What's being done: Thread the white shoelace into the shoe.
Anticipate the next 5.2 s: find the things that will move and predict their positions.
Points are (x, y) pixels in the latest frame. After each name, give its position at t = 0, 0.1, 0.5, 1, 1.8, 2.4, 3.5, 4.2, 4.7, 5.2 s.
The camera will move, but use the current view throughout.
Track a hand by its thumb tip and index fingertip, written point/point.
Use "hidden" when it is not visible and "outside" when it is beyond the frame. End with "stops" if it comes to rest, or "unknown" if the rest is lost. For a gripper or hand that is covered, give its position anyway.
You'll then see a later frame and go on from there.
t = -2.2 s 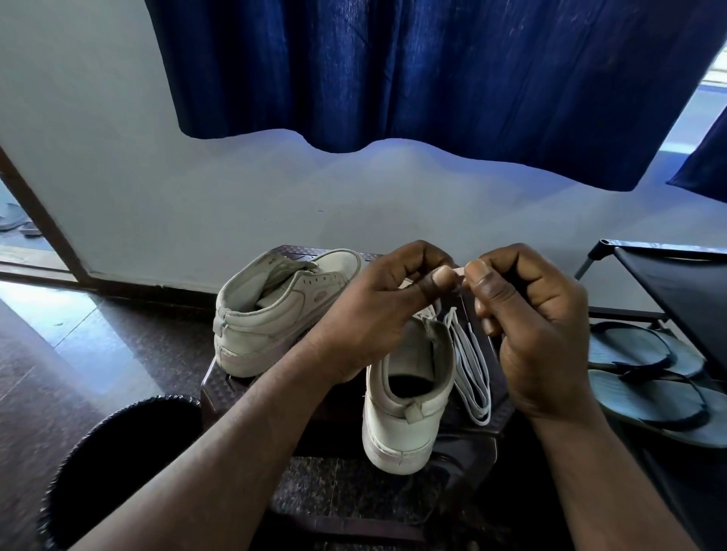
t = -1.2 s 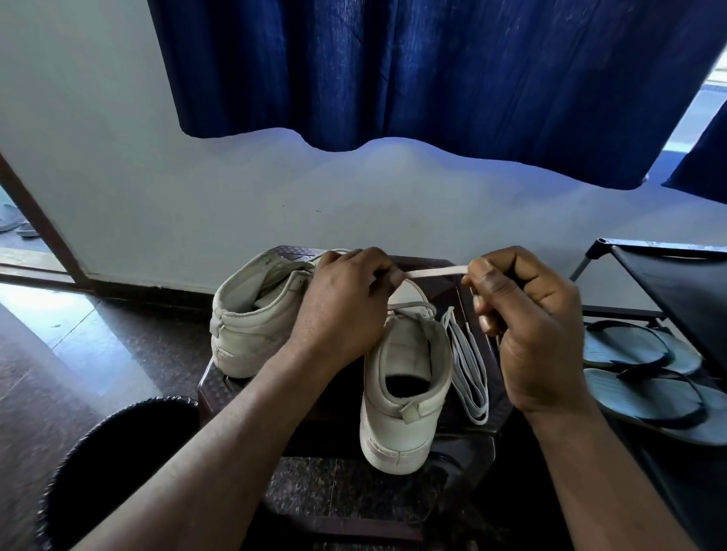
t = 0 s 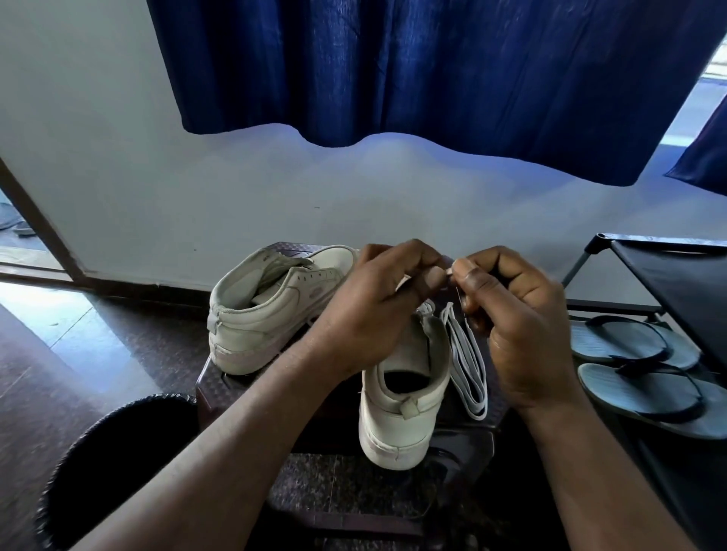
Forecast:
white shoelace: (449, 272) (441, 271) (434, 268) (465, 320) (382, 309) (380, 311) (367, 306) (382, 307) (377, 304) (384, 311)
left hand: (433, 271)/(443, 276) (422, 270)/(421, 277) (401, 269)/(394, 277) (417, 310)/(387, 317) (368, 308)/(350, 329) (362, 308)/(352, 331) (346, 307)/(350, 302) (358, 311)/(367, 311) (350, 313)/(357, 314) (344, 323)/(349, 324)
right hand: (465, 262)/(454, 285) (465, 263)/(456, 284) (492, 246)/(503, 283) (493, 253)/(502, 275) (392, 310)/(394, 311) (393, 316)/(394, 320) (386, 304)/(394, 320) (396, 304)/(396, 319) (400, 296)/(398, 317) (402, 287)/(398, 317)

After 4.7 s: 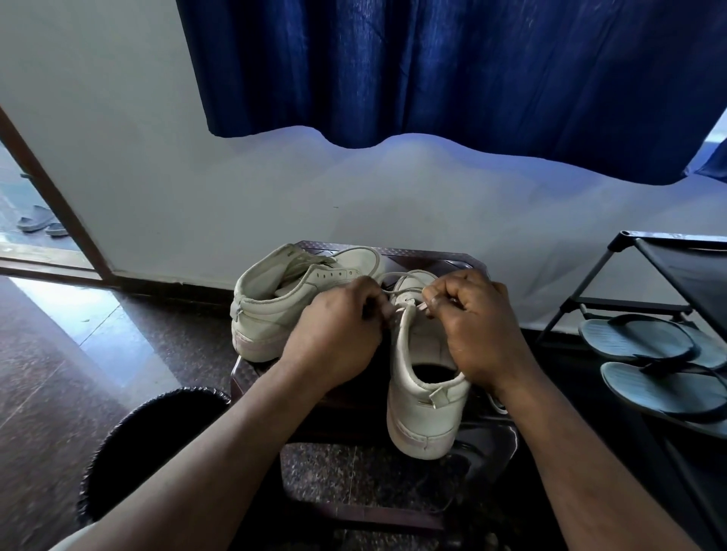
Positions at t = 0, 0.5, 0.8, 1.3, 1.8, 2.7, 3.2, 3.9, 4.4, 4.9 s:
white shoelace: (403, 300) (410, 306) (412, 304) (413, 303) (414, 303) (396, 311) (390, 315) (398, 313) (427, 308) (415, 306)
left hand: (377, 308)/(384, 310) (371, 318)/(376, 319) (388, 310)/(398, 314) (388, 312)/(402, 311) (383, 317)/(401, 312) (361, 323)/(359, 318) (366, 323)/(368, 327) (380, 322)/(370, 334) (406, 306)/(400, 315) (383, 313)/(402, 307)
right hand: (425, 292)/(423, 313) (429, 283)/(424, 312) (427, 285)/(423, 313) (428, 281)/(424, 311) (427, 282)/(426, 313) (428, 280)/(426, 312) (422, 290)/(417, 309) (433, 288)/(427, 302) (454, 278)/(442, 295) (428, 313)/(420, 304)

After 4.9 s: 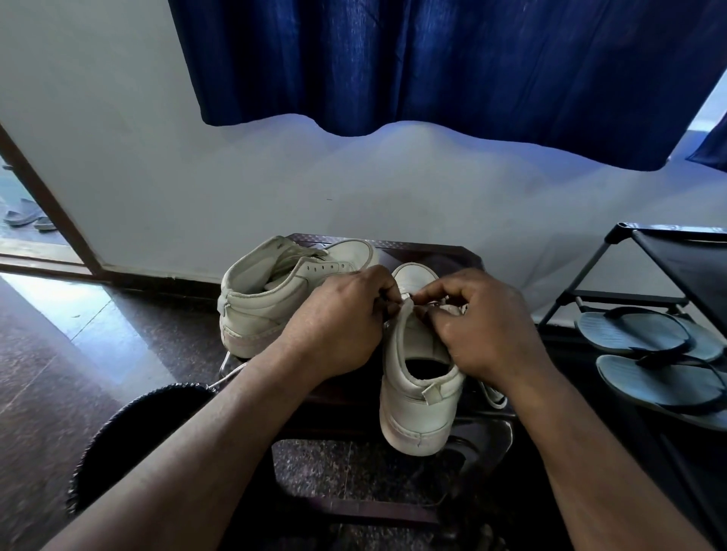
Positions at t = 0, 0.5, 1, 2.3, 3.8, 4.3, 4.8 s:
white shoelace: (409, 300) (414, 300) (409, 300) (408, 301) (433, 270) (466, 267) (436, 292)
left hand: (376, 307)/(396, 301) (396, 303)/(405, 296) (403, 296)/(387, 324) (372, 304)/(384, 314) (405, 278)/(399, 274) (427, 280)/(422, 296) (434, 276)/(430, 289)
right hand: (422, 307)/(413, 298) (431, 313)/(417, 298) (417, 305)/(420, 301) (440, 301)/(434, 297) (455, 252)/(458, 255) (542, 233)/(551, 236) (444, 256)/(438, 274)

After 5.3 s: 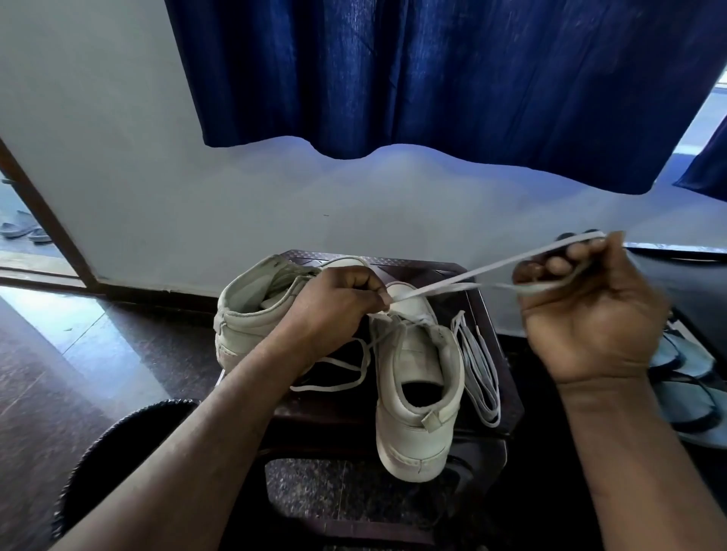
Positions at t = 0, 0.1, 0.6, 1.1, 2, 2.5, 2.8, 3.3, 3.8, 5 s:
white shoelace: (460, 281) (462, 283) (438, 278) (391, 257) (421, 289) (424, 314) (415, 316) (425, 319) (432, 318) (453, 318)
left hand: (388, 298)/(386, 307) (378, 301)/(377, 313) (419, 284)/(436, 270) (369, 259)/(372, 269) (422, 294)/(425, 296) (434, 286)/(431, 299) (412, 293)/(415, 304) (418, 306)/(410, 319) (421, 315)/(416, 323) (428, 310)/(412, 330)
right hand: (593, 231)/(587, 247) (619, 235)/(614, 242) (449, 273)/(440, 284) (474, 262)/(475, 279) (434, 284)/(431, 300) (432, 290)/(446, 303) (426, 300)/(429, 308) (436, 326)/(432, 327) (443, 325)/(438, 325) (496, 304)/(504, 304)

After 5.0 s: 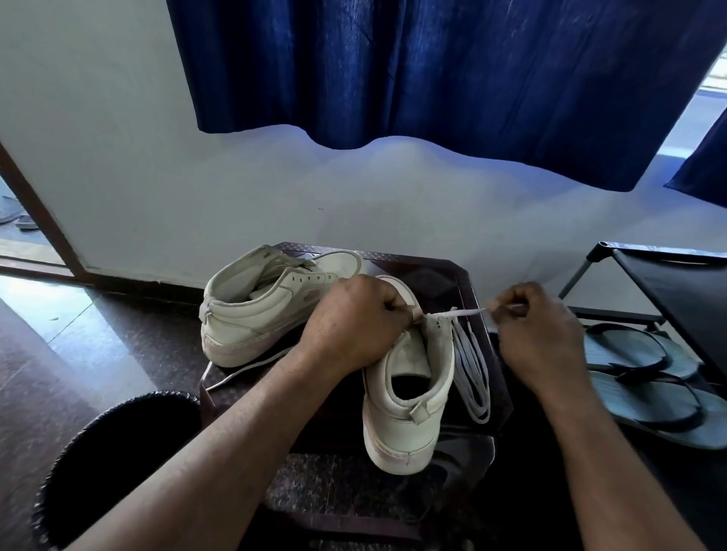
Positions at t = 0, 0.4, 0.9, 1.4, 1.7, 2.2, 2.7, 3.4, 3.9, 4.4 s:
white shoelace: (445, 314) (431, 316) (425, 311) (422, 310) (406, 314) (407, 305) (406, 305) (400, 312) (412, 314) (411, 317)
left hand: (420, 305)/(404, 325) (414, 308)/(393, 331) (416, 306)/(395, 321) (419, 301)/(401, 324) (408, 282)/(396, 314) (406, 264)/(394, 297) (411, 264)/(395, 298) (405, 275)/(397, 297) (409, 293)/(394, 313) (393, 301)/(370, 321)
right hand: (489, 300)/(496, 301) (434, 321)/(434, 326) (429, 321)/(429, 325) (426, 325)/(425, 319) (454, 325)/(460, 333) (433, 324)/(436, 327) (434, 326)/(432, 328) (465, 333)/(463, 331) (456, 335)/(454, 334) (437, 329)/(435, 334)

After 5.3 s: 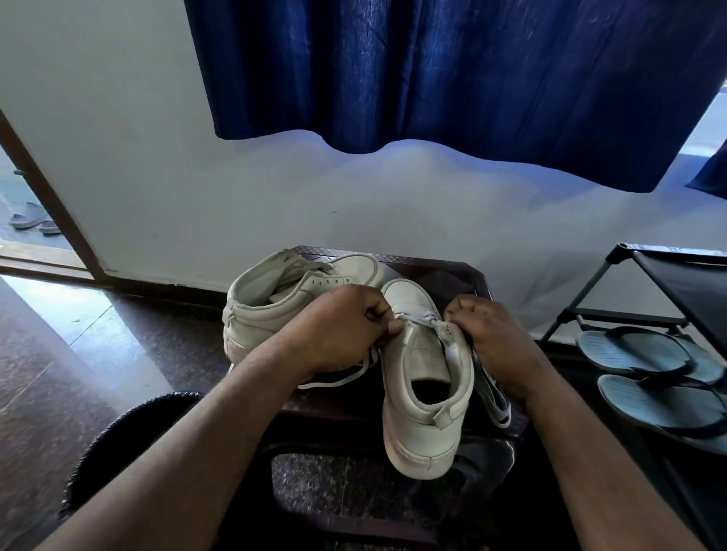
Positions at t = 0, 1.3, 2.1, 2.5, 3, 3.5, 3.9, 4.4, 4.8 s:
white shoelace: (416, 319) (463, 302) (474, 263) (458, 266) (450, 263) (442, 274) (451, 275) (391, 306) (378, 306)
white sneaker, partly laced: (424, 379) (422, 381) (422, 381) (422, 381) (422, 381) (422, 381) (422, 381) (415, 380) (408, 379)
left hand: (402, 322)/(391, 331) (408, 295)/(407, 302) (448, 265)/(453, 258) (400, 277)/(406, 279) (417, 274)/(424, 261) (413, 277)/(413, 284) (440, 312)/(406, 319) (398, 323)/(387, 335) (379, 327)/(374, 334)
right hand: (447, 317)/(448, 336) (509, 278)/(508, 265) (513, 269)/(508, 259) (531, 266)/(523, 252) (508, 272)/(501, 263) (509, 276)/(501, 261) (551, 244)/(558, 225) (406, 306)/(411, 298) (398, 318)/(393, 314)

